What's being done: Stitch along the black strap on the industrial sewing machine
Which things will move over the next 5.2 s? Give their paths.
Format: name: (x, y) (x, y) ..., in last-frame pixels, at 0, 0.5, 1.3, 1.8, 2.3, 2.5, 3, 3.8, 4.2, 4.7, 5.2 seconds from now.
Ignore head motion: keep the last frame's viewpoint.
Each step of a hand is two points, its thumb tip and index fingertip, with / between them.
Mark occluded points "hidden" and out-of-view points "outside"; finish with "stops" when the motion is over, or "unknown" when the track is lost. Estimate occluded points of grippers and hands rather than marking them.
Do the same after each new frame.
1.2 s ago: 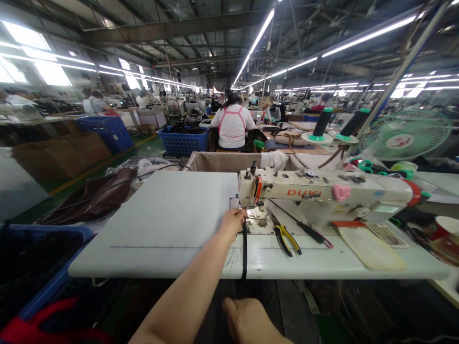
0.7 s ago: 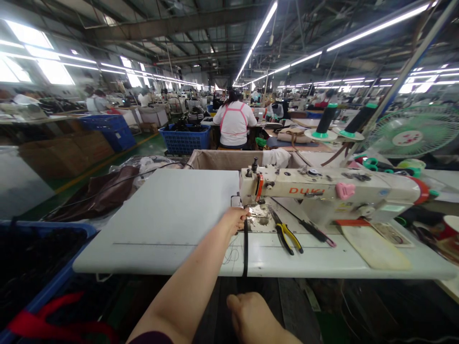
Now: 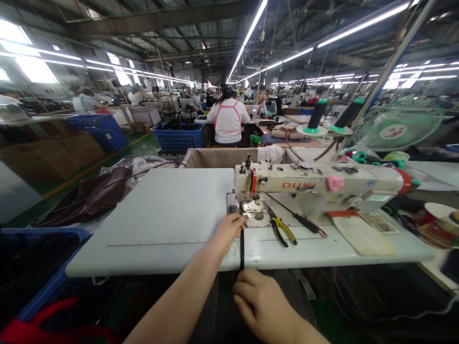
pink thread snips: (318, 229) (310, 223) (332, 229) (255, 304) (240, 327) (235, 333) (232, 331) (299, 228) (275, 219) (295, 226) (295, 226)
left hand: (248, 216)/(246, 222) (241, 272)/(240, 278) (232, 323)/(229, 333) (228, 338)/outside outside outside (228, 341)/outside (141, 312)/(140, 319) (195, 304)/(188, 316) (223, 246)/(227, 250) (246, 243)/(248, 244)
right hand: (239, 294)/(235, 297) (316, 226)/(310, 222) (333, 239)/(326, 233) (254, 301)/(255, 320) (235, 318)/(240, 341) (230, 324)/outside (229, 324)/outside (297, 233)/(295, 230) (269, 223)/(266, 219) (242, 212)/(242, 217) (257, 243)/(260, 255)

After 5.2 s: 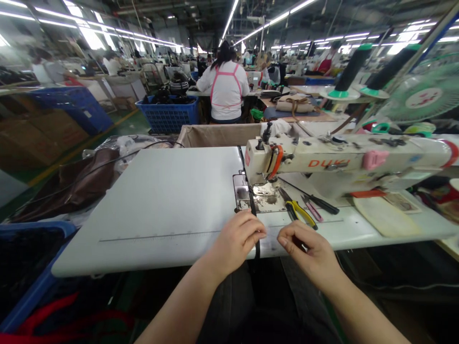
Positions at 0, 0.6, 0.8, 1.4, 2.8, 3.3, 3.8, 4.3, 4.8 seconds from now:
left hand: (266, 235)/(268, 235) (264, 223)/(263, 226) (271, 228)/(266, 232) (246, 195)/(245, 198) (246, 189)/(249, 192) (245, 188)/(249, 192) (248, 187)/(250, 190) (250, 187)/(250, 190) (272, 222)/(272, 213)
right hand: (280, 235)/(283, 247) (294, 209)/(290, 197) (286, 206)/(281, 194) (270, 222)/(260, 220) (267, 219)/(258, 219) (266, 219)/(258, 219) (261, 189)/(264, 189) (255, 184)/(261, 189) (272, 221)/(269, 223)

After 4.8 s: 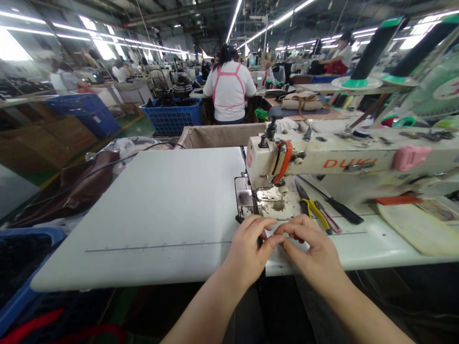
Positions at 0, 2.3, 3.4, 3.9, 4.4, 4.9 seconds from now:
left hand: (279, 233)/(279, 222) (295, 257)/(286, 256) (248, 195)/(251, 195) stops

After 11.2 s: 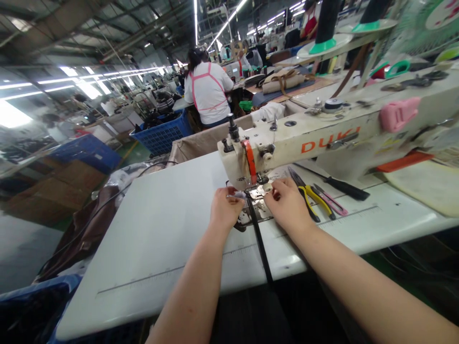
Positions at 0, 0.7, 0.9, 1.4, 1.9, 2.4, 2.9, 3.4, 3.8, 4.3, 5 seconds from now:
black strap: (260, 240) (260, 240) (260, 240) (260, 240) (260, 240) (260, 240) (260, 238) (261, 239) (259, 239) (263, 245) (266, 264)
left hand: (241, 200)/(237, 190) (243, 200)/(241, 191) (242, 201)/(241, 191) (245, 201)/(245, 196) (247, 200)/(249, 201) (257, 197)/(251, 196) (244, 195)/(247, 197) (244, 196)/(247, 195) (243, 204)/(249, 199) (264, 209)/(260, 209) (273, 228)/(278, 231)
right hand: (269, 193)/(270, 196) (266, 193)/(263, 192) (264, 192)/(258, 192) (257, 195)/(256, 197) (264, 189)/(267, 192) (266, 199)/(269, 201) (289, 193)/(296, 198) (309, 200)/(308, 200) (315, 213)/(312, 216) (286, 261)/(279, 269) (328, 215)/(323, 215)

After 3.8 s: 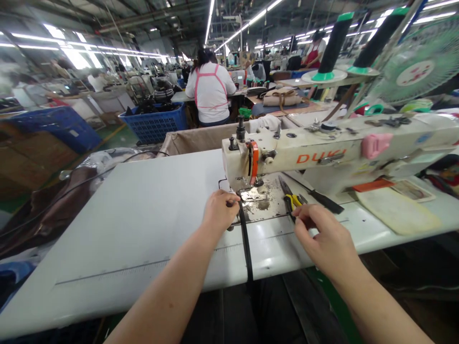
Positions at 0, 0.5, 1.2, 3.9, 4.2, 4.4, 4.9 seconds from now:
black strap: (245, 239) (249, 245) (250, 263) (240, 237) (240, 237) (239, 235) (237, 235)
left hand: (233, 204)/(240, 200) (255, 210)/(250, 211) (260, 230)/(264, 233) (234, 206)/(239, 194) stops
right hand: (300, 219)/(298, 221) (270, 260)/(264, 267) (311, 222)/(307, 222) unknown

